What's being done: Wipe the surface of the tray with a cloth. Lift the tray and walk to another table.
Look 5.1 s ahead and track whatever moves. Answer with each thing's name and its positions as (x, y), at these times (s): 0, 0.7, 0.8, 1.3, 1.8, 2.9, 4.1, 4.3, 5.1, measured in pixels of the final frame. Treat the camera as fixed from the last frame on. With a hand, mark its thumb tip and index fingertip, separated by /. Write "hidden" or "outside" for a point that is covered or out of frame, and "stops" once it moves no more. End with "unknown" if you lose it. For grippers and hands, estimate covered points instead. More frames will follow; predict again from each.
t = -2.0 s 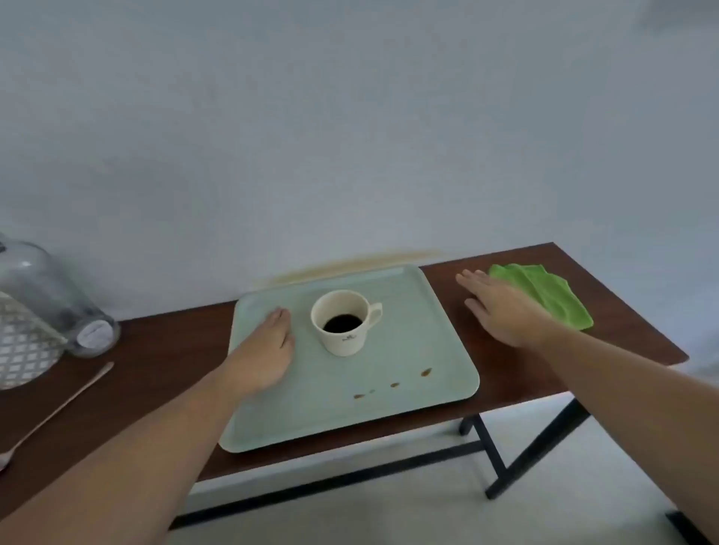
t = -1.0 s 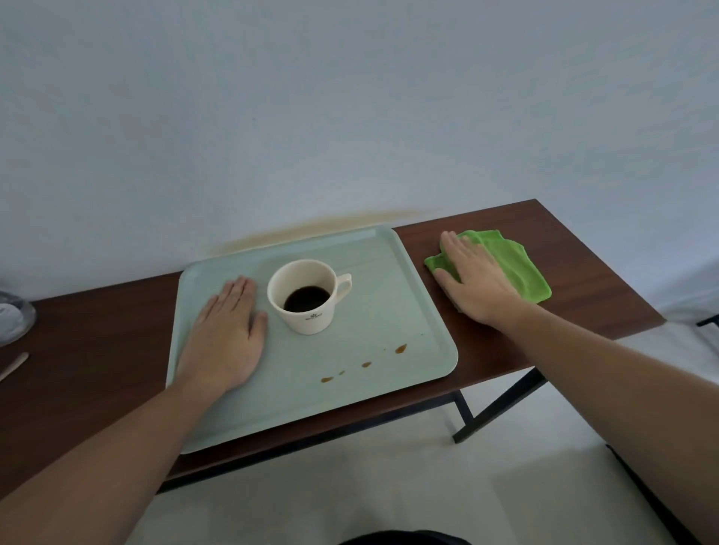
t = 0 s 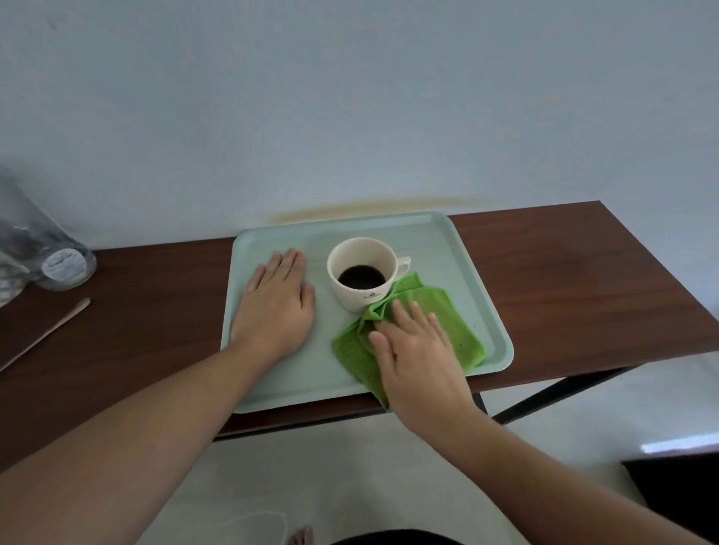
green cloth: (409, 335) (440, 289) (438, 273) (417, 308) (414, 311) (429, 285) (520, 256) (523, 248) (526, 247)
left hand: (306, 282)/(297, 251) (308, 283)/(299, 251) (307, 283)/(297, 251) (307, 281)/(298, 250) (305, 281)/(297, 250) (306, 280)/(298, 249) (306, 281)/(298, 248) (306, 282)/(298, 249) (252, 320)/(230, 291)
right hand: (376, 329)/(378, 312) (407, 289)/(423, 253) (405, 274)/(419, 241) (384, 312)/(398, 269) (386, 321)/(398, 278) (406, 293)/(405, 254) (498, 261)/(506, 236) (502, 248)/(515, 227) (455, 312)/(489, 309)

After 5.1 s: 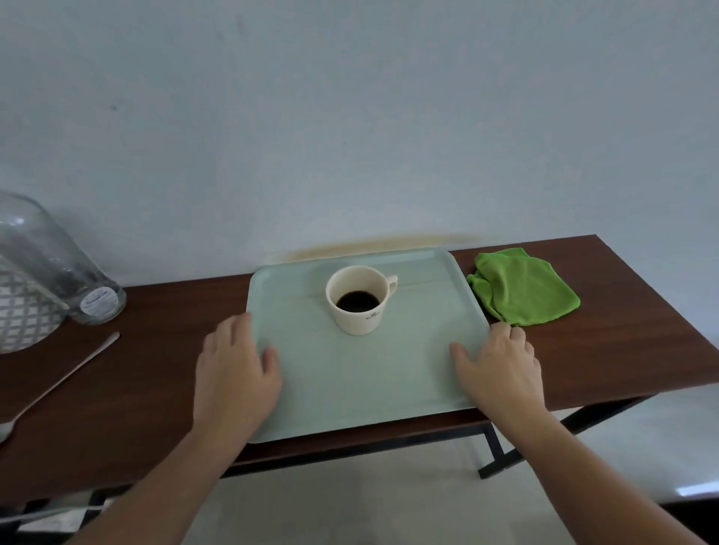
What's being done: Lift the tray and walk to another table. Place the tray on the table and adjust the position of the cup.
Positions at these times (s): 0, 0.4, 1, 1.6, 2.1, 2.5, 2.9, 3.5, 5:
pale green tray: (368, 342) (355, 351) (471, 383) outside outside outside outside outside outside
cream coffee cup: (357, 300) (346, 302) (498, 323) outside outside outside outside outside outside
left hand: (267, 352)/(247, 324) (246, 354)/(223, 363) (373, 350)/(341, 341) outside/(681, 387) outside outside outside outside outside
right hand: (458, 343)/(491, 341) (453, 335)/(492, 345) (642, 407)/(689, 447) outside outside outside outside outside outside

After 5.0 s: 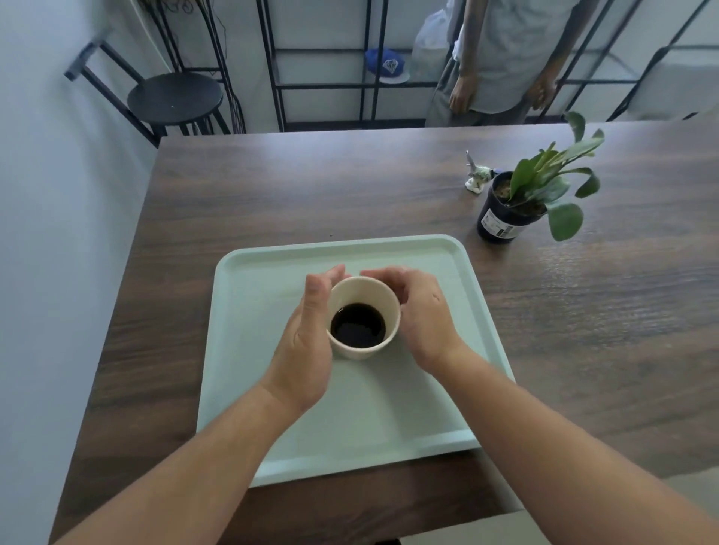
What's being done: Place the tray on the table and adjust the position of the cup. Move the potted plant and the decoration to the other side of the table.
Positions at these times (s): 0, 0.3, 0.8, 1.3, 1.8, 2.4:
plant in black pot: (519, 199) (519, 199) (519, 201) (518, 194) (446, 169) (294, 164)
small bird figurine: (477, 176) (477, 176) (482, 180) (475, 180) (315, 173) (205, 197)
left hand: (312, 277)/(347, 263) (397, 160)/(404, 165) (480, 167)/(472, 144) (465, 164)/(469, 169) (291, 157)/(305, 164) (174, 181)/(195, 186)
right hand: (396, 271)/(363, 279) (490, 238)/(501, 235) (492, 211)/(550, 198) (487, 200)/(533, 181) (421, 179)/(464, 145) (265, 183)/(291, 144)

